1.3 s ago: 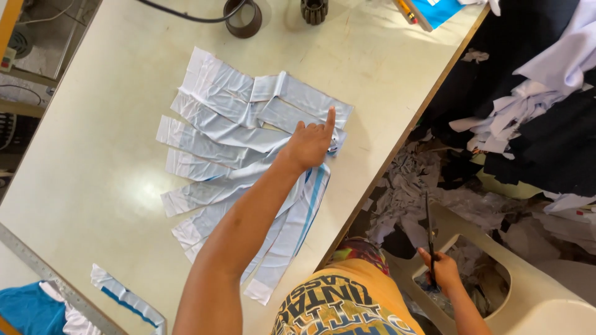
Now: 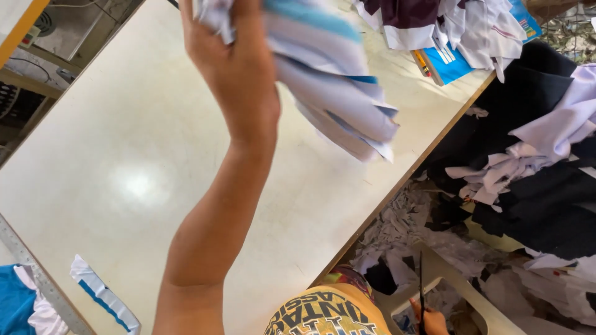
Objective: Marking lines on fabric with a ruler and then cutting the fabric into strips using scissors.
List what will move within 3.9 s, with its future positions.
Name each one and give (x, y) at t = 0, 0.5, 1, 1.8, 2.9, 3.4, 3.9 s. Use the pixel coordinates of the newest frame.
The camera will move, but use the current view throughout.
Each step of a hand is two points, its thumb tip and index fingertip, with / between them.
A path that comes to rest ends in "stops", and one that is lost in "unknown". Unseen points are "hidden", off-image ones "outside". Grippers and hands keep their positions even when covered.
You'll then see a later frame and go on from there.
bundle of white and blue fabric strips: (312, 70) (273, 114) (279, 105) (280, 76) stops
black-handled scissors: (421, 300) (436, 278) (452, 255) (316, 159) (230, 247) stops
orange ruler: hidden hidden hidden outside (4, 311) (90, 302) (90, 302)
large blue and white fabric piece: (23, 302) (23, 302) (23, 302) (23, 302) (23, 302) outside hidden
left hand: outside (181, 65)/(178, 72) (291, 125)/(279, 100) (194, 333)/(187, 325) (86, 322)/(82, 310) (43, 311)/(30, 315) unknown

